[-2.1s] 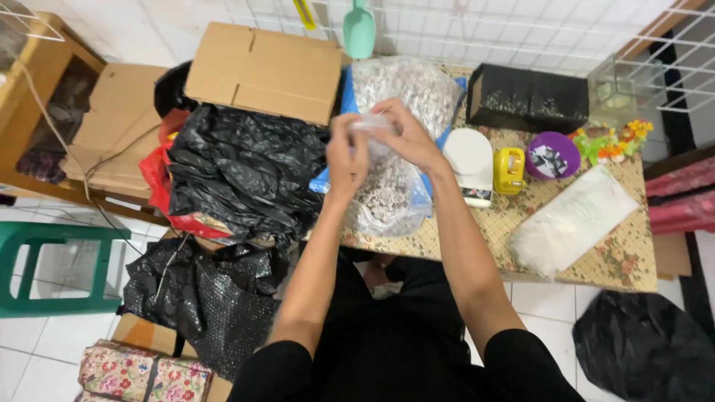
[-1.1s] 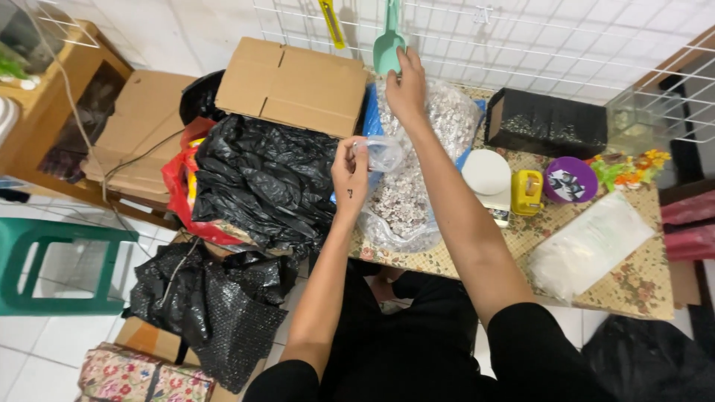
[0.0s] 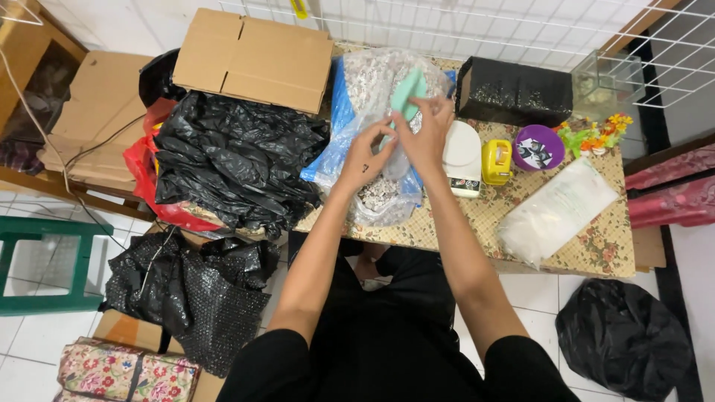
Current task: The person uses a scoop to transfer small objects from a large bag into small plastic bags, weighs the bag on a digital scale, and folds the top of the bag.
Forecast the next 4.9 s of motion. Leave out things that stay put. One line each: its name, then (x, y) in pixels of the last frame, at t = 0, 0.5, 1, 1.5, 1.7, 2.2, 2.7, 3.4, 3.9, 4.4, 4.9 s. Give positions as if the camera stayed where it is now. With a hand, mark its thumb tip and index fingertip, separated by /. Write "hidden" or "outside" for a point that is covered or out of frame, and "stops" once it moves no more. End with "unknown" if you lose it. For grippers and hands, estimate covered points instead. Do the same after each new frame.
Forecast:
mint green plastic scoop: (408, 94) (428, 81) (387, 113) (422, 95) (384, 148) (389, 107) (376, 130) (409, 103) (390, 138) (389, 159) (400, 149)
small clear plastic bag: (389, 145) (369, 135) (341, 121) (371, 114) (366, 103) (372, 94) (372, 96) (379, 101) (368, 107) (357, 110) (357, 114)
left hand: (398, 138)/(399, 133) (335, 120)/(345, 128) (331, 115)/(338, 121) (359, 127)/(357, 109) (341, 108)/(352, 96) (350, 106)/(362, 94) (344, 104)/(355, 91) (363, 118)/(372, 100) (345, 120)/(358, 102) (353, 123)/(355, 90) (349, 133)/(343, 91)
right hand: (391, 115)/(409, 102) (419, 106)/(423, 88) (397, 135)/(398, 104) (409, 127)/(438, 92) (401, 162)/(394, 134) (406, 133)/(404, 127) (403, 150)/(394, 144) (421, 135)/(426, 120) (398, 163)/(407, 156) (401, 186)/(400, 183) (412, 165)/(419, 153)

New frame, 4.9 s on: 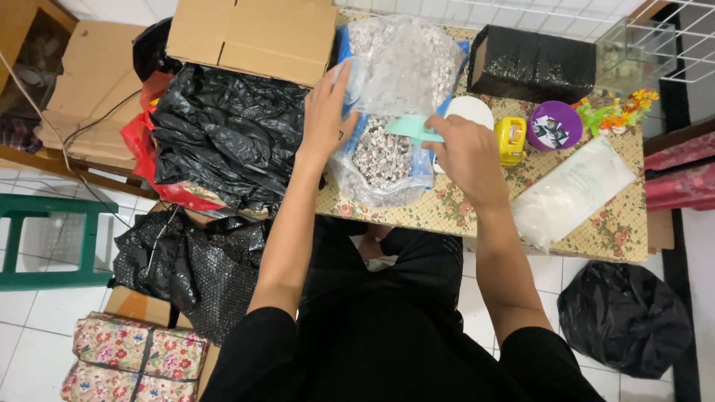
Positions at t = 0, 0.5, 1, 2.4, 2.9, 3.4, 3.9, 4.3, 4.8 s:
mint green plastic scoop: (412, 127) (417, 138) (415, 140) (415, 140) (415, 140) (415, 140) (415, 140) (397, 147) (412, 146)
small clear plastic bag: (362, 87) (359, 104) (390, 106) (370, 106) (375, 117) (366, 108) (367, 112) (351, 110) (352, 116)
left hand: (354, 109)/(347, 62) (331, 89)/(358, 82) (394, 126)/(395, 86) (348, 117)/(357, 84) (366, 132)/(370, 109) (345, 117)/(364, 121) (349, 120)/(361, 118) (348, 112)/(337, 116) (349, 125)/(341, 112)
right hand: (420, 143)/(428, 130) (429, 133)/(433, 136) (407, 109)/(416, 94) (369, 131)/(370, 103) (380, 120)/(374, 100) (376, 121)/(373, 92) (373, 127)/(367, 115) (417, 147)/(418, 137) (434, 148)/(436, 128)

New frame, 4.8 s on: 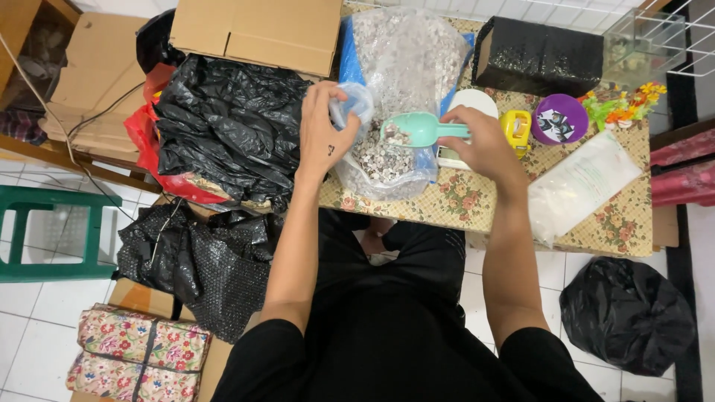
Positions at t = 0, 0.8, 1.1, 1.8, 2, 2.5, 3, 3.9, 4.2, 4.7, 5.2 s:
mint green plastic scoop: (414, 130) (409, 89) (410, 78) (438, 135) (421, 132) (411, 135) (445, 114) (424, 78) (415, 77) (416, 57) (402, 91)
small clear plastic bag: (354, 106) (376, 114) (373, 108) (371, 106) (372, 103) (355, 96) (375, 107) (374, 104) stops
left hand: (352, 115)/(344, 102) (392, 131)/(372, 93) (389, 125)/(364, 76) (383, 120)/(371, 95) (382, 119)/(369, 90) (362, 107)/(347, 80) (383, 125)/(373, 90) (382, 118)/(371, 90) (380, 125)/(380, 115) (378, 118)/(381, 108) (379, 118)/(376, 93)
right hand: (436, 139)/(439, 120) (417, 107)/(418, 86) (425, 98)/(415, 87) (455, 146)/(455, 133) (428, 138)/(432, 131) (422, 135)/(422, 123) (471, 114)/(469, 99) (433, 105)/(434, 105) (421, 122)/(432, 111) (440, 97)/(446, 96) (463, 114)/(461, 127)

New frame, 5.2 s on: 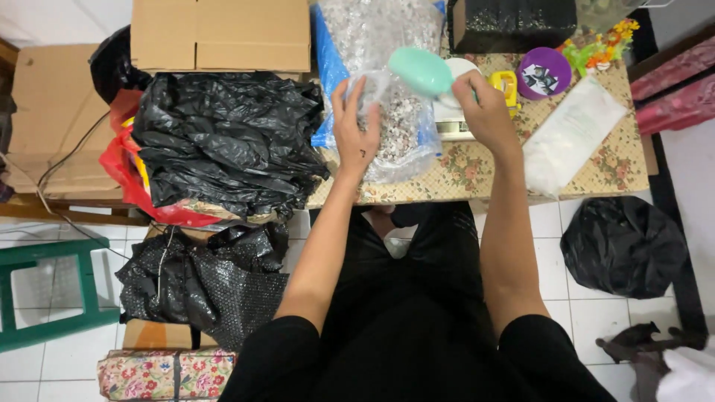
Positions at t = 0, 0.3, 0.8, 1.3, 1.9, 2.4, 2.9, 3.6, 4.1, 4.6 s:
mint green plastic scoop: (422, 70) (421, 107) (409, 86) (406, 106) (420, 114) (422, 93) (392, 92) (432, 132) (402, 131) (401, 121)
small clear plastic bag: (370, 88) (367, 89) (367, 98) (362, 101) (356, 102) (376, 100) (370, 105) (355, 104) (365, 101) (338, 104)
left hand: (373, 104)/(365, 79) (362, 102)/(360, 76) (364, 112)/(361, 76) (356, 116)/(356, 83) (353, 100)/(350, 72) (386, 108)/(369, 74) (383, 110)/(363, 74) (342, 102)/(335, 79) (354, 100)/(346, 81) (322, 102)/(311, 81)
right hand: (458, 84)/(457, 98) (448, 106)/(457, 110) (434, 83)/(429, 83) (428, 96)/(430, 101) (439, 111)/(448, 114) (436, 101)/(451, 88) (426, 84)/(419, 85) (447, 116)/(451, 116) (426, 104)/(424, 115) (422, 96)/(422, 114)

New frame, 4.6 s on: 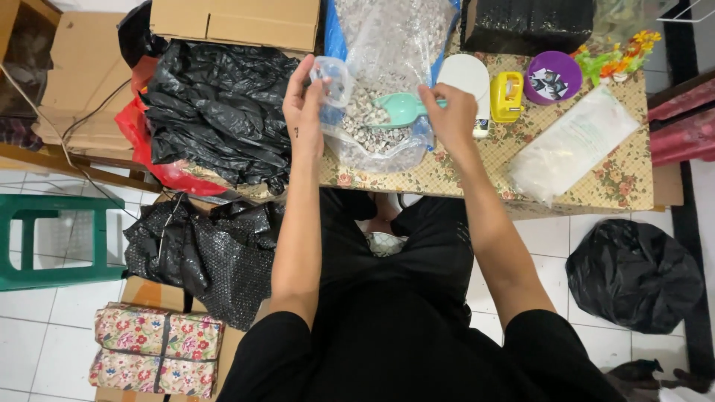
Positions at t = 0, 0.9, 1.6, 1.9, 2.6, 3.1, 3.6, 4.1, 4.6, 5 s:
mint green plastic scoop: (398, 109) (424, 80) (381, 87) (380, 86) (420, 145) (413, 151) (421, 147) (407, 107) (401, 119) (399, 85)
small clear plastic bag: (334, 84) (368, 90) (368, 96) (365, 97) (375, 95) (377, 110) (376, 101) (352, 82) (356, 75) (355, 77)
left hand: (317, 79)/(310, 58) (369, 89)/(365, 68) (362, 87)/(352, 65) (351, 86)/(349, 65) (361, 76)/(358, 54) (366, 98)/(372, 101) (355, 85)/(354, 86) (348, 84)/(344, 69) (325, 75)/(337, 54) (326, 79)/(335, 54)
right hand: (420, 86)/(420, 104) (452, 77)/(461, 78) (390, 87)/(393, 76) (390, 95)/(388, 86) (405, 74)/(399, 72) (389, 91)/(390, 84) (388, 98)/(396, 82) (458, 60)/(449, 57) (408, 123)/(425, 105) (415, 88)/(422, 77)

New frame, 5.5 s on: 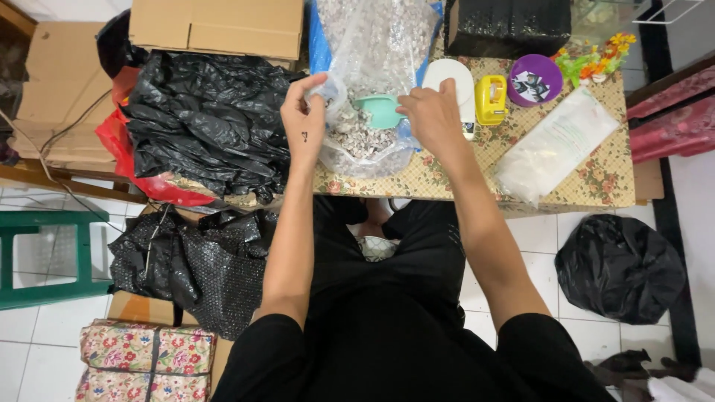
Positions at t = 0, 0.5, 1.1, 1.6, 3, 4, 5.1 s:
mint green plastic scoop: (379, 112) (383, 109) (417, 86) (376, 94) (381, 131) (382, 104) (384, 90)
small clear plastic bag: (333, 98) (354, 117) (361, 106) (359, 111) (319, 99) (342, 114) (354, 110)
left hand: (315, 98)/(326, 77) (350, 108)/(359, 86) (357, 104)/(363, 78) (349, 92)/(346, 70) (303, 82)/(292, 62) (327, 89)/(330, 79) (347, 90)/(347, 77)
right hand: (398, 103)/(406, 116) (396, 107)/(397, 108) (433, 97)/(449, 90) (394, 83)/(396, 73) (387, 137)/(396, 118) (399, 112)/(401, 98) (400, 98)/(408, 77)

